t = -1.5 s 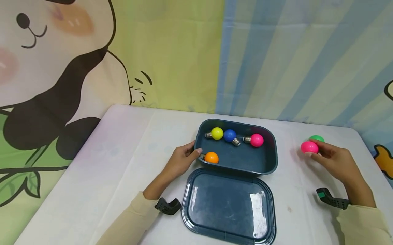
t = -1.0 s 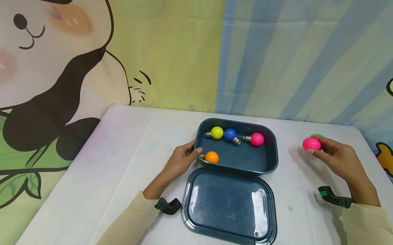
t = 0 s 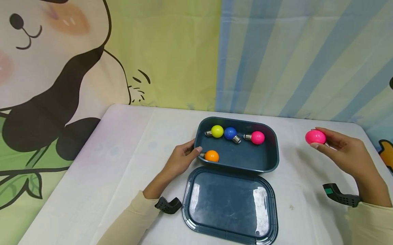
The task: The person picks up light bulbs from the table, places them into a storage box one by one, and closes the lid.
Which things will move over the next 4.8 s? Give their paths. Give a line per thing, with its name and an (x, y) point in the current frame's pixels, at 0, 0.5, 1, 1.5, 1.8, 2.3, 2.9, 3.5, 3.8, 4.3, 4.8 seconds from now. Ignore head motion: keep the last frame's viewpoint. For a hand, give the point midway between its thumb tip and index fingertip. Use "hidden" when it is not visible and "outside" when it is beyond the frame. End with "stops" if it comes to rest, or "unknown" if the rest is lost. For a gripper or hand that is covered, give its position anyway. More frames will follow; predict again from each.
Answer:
pink light bulb: (316, 137) (311, 138) (309, 138) (302, 139) (303, 138) (294, 137) (285, 133) (275, 130) (269, 129) (254, 129) (247, 130)
right hand: (315, 137) (311, 137) (309, 137) (301, 139) (301, 138) (293, 138) (283, 134) (273, 130) (267, 129) (253, 129) (245, 131)

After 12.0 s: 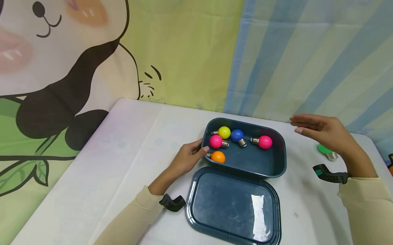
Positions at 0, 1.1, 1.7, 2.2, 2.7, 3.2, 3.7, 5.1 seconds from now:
green light bulb: (325, 150) (325, 150) (325, 150) (325, 150) (327, 146) (328, 146) (333, 145) (327, 134)
right hand: (294, 124) (339, 129) (345, 139) (334, 143) (329, 143) (329, 145) (334, 143) (326, 131)

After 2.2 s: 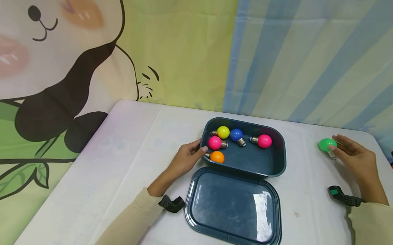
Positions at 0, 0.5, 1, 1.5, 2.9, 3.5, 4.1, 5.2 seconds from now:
green light bulb: (327, 146) (328, 144) (328, 144) (334, 143) (326, 132) (314, 127) (285, 127) (261, 127)
right hand: (335, 141) (330, 142) (330, 143) (335, 141) (326, 129) (314, 126) (284, 126) (261, 126)

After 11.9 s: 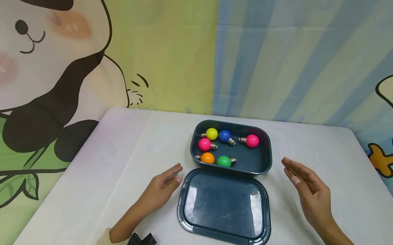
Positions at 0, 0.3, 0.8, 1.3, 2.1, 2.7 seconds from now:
dark blue box lid: (224, 206) (224, 206) (226, 208) (217, 205) (242, 196) (241, 141)
left hand: (180, 173) (185, 181) (190, 190) (175, 186) (163, 174) (185, 135)
right hand: (292, 168) (280, 188) (266, 199) (270, 214) (291, 194) (290, 148)

